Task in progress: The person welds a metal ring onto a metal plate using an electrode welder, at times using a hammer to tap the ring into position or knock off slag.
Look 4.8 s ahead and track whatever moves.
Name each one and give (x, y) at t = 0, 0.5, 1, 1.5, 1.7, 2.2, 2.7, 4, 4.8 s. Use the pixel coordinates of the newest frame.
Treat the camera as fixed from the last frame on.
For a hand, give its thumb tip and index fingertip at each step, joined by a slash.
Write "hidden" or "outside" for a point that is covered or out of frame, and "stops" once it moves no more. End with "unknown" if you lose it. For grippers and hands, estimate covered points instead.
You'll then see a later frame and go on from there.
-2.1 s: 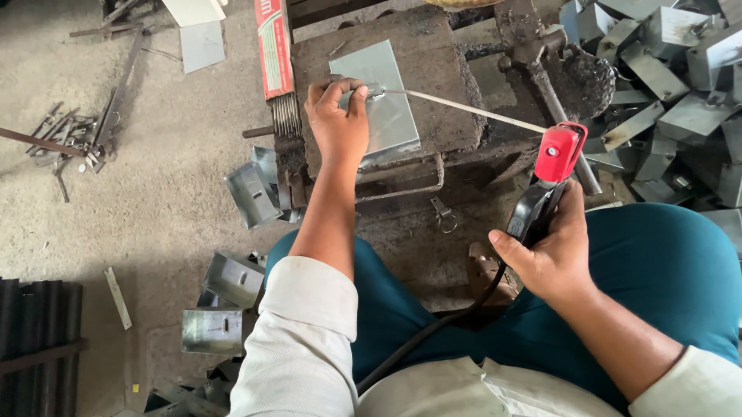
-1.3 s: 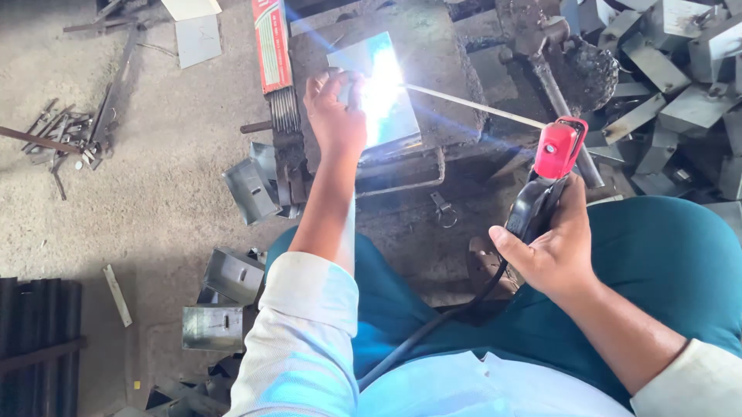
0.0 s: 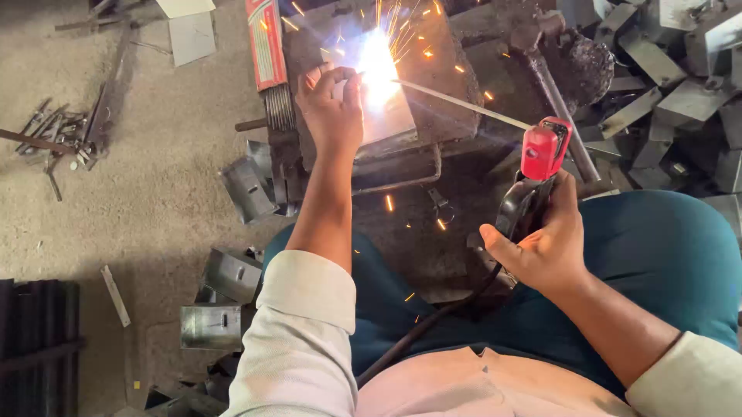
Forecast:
red and black electrode holder with rod: (533, 177) (531, 180) (530, 178) (529, 178) (529, 178) (601, 152) (612, 157) (585, 154) (576, 159)
galvanized metal box with ring tab: (372, 93) (372, 93) (372, 93) (372, 93) (372, 93) (372, 93) (371, 83) (401, 107) (400, 93)
left hand: (356, 80)/(352, 76) (349, 88)/(346, 73) (356, 82)/(353, 78) (353, 82)/(349, 76) (352, 85)/(342, 71) (348, 108)/(297, 98) (413, 132)/(337, 110) (360, 165)/(331, 91) (361, 158)/(336, 86)
right hand: (483, 231)/(530, 178) (485, 231)/(527, 179) (481, 229)/(527, 173) (481, 231)/(526, 175) (483, 229)/(524, 174) (568, 180)/(579, 141) (570, 189)/(584, 152) (546, 188)/(600, 134) (538, 192)/(592, 136)

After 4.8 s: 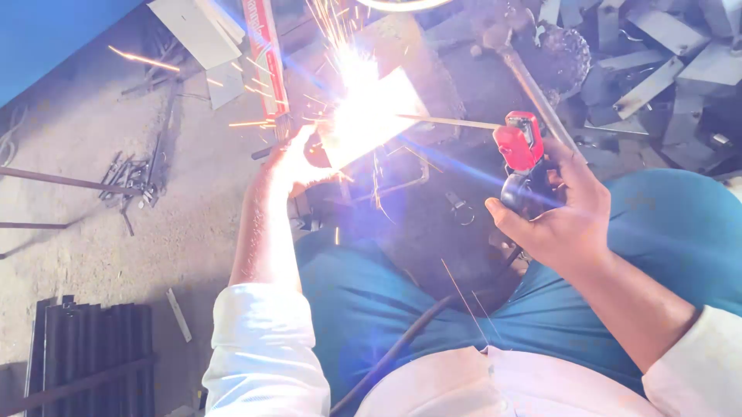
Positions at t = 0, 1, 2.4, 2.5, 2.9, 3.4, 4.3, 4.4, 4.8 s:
red and black electrode holder with rod: (524, 166) (523, 173) (418, 257) (415, 257) (416, 256) (409, 255) stops
left hand: (342, 183)/(314, 120) (340, 166)/(265, 96) (486, 273)/(486, 258) (483, 273)/(486, 257) (480, 272)/(488, 247) (474, 276)/(485, 268) (472, 270)/(480, 264) (473, 270)/(480, 264) (474, 271)/(484, 259)
right hand: (494, 201)/(535, 141) (491, 210)/(533, 145) (383, 300)/(371, 273) (382, 298)/(369, 271) (382, 293)/(371, 269) (383, 287)/(372, 263) stops

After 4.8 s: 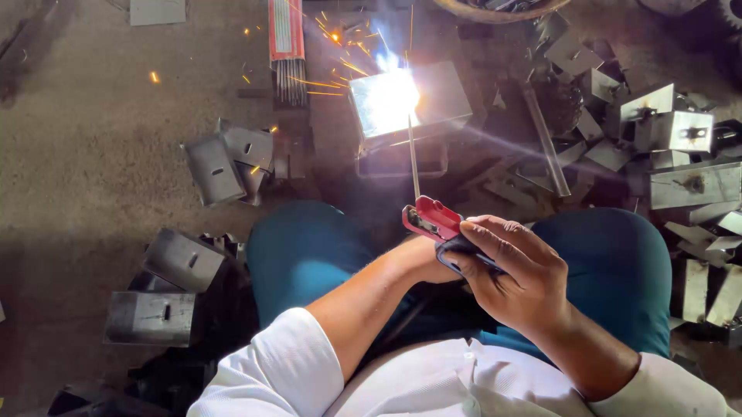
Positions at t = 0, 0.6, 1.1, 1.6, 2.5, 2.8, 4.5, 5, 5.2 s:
galvanized metal box with slot: (151, 317) (151, 317) (151, 317) (151, 317) hidden hidden (114, 316) (136, 304) (174, 290)
left hand: (476, 267)/(485, 258) (477, 268)/(481, 264) (480, 266)/(485, 260) (476, 264)/(479, 256) (333, 145)/(300, 72) (379, 147)/(379, 62) (153, 278)/(134, 283) (188, 315)/(174, 322) (159, 293)/(147, 296)

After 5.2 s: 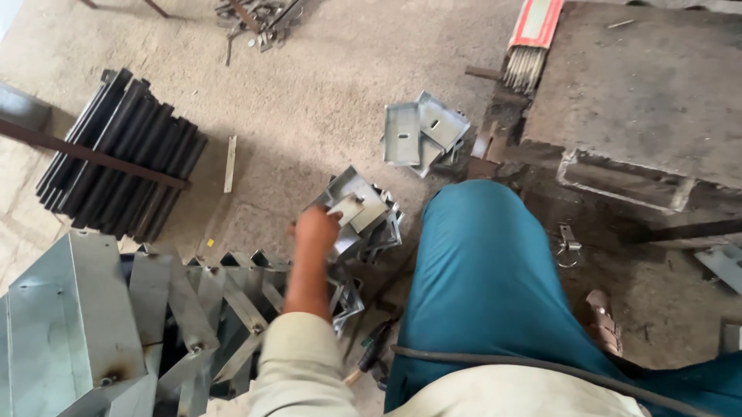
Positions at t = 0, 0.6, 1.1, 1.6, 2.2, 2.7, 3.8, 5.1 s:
galvanized metal box with slot: (348, 220) (626, 177) (680, 194) (654, 245) (639, 209) stops
steel ring with strap tab: hidden hidden hidden hidden outside (712, 177) (671, 162) (639, 159)
metal-handled hammer: outside outside outside outside outside outside outside (710, 239)
left hand: (339, 218)/(330, 216) (572, 219)/(560, 211) outside outside outside (727, 120)/(708, 159) (702, 135)/(693, 123) (643, 131)/(641, 124)

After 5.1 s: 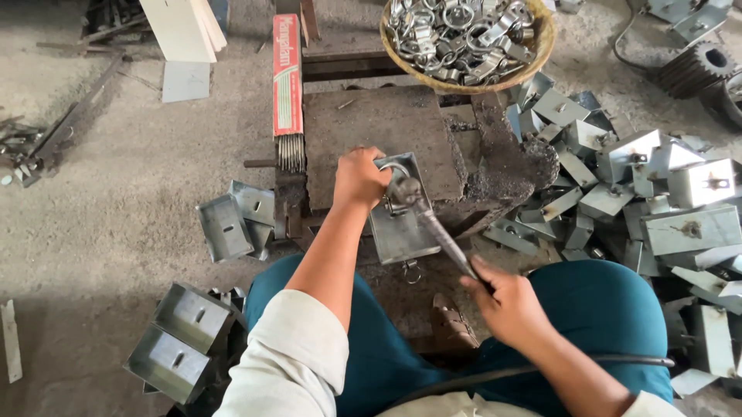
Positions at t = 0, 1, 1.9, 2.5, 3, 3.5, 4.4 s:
red and black electrode holder with rod: hidden hidden hidden (629, 247) (525, 227) (520, 225) (519, 224)
galvanized metal box with slot: (400, 212) (389, 170) (389, 154) stops
steel ring with strap tab: (394, 185) (392, 158) (394, 148) (393, 140) (395, 141) (397, 142) hidden
metal-handled hammer: (438, 229) (510, 176) (510, 184) stops
left hand: (386, 166)/(384, 161) (389, 168)/(383, 147) (388, 147)/(387, 142) (384, 139)/(385, 135) stops
right hand: (477, 280)/(484, 261) (520, 222)/(530, 192) unknown

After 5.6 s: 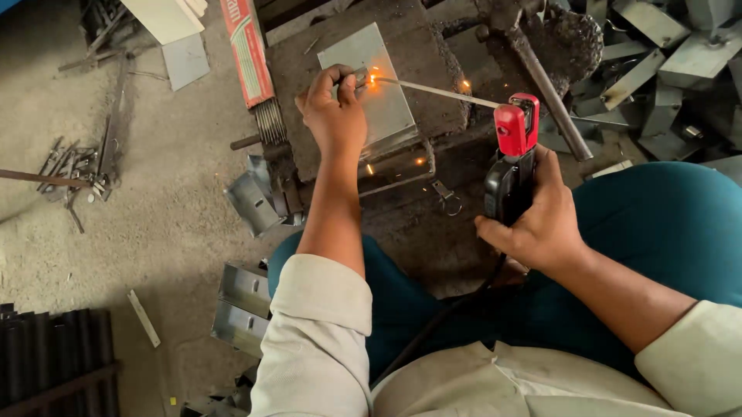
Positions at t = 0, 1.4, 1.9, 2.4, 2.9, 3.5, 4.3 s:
red and black electrode holder with rod: (514, 154) (582, 121) (645, 123) (663, 114) (617, 124) (565, 149) (557, 151)
galvanized metal box with slot: (369, 88) (369, 88) (371, 103) (365, 96) (395, 111) (400, 106) (406, 98)
steel ring with strap tab: (365, 79) (367, 88) (367, 94) (374, 128) (390, 96) (397, 100) (401, 93)
left hand: (351, 80)/(350, 74) (334, 90)/(319, 82) (421, 144)/(345, 133) (341, 168)/(411, 143) (365, 158)/(329, 100) (360, 161)/(329, 89) (434, 216)/(419, 190)
right hand: (481, 221)/(520, 150) (528, 175)/(570, 131) (602, 143)/(621, 125) (617, 133)/(638, 120) (570, 161)/(608, 121) (527, 195)/(574, 130) (522, 197)/(573, 128)

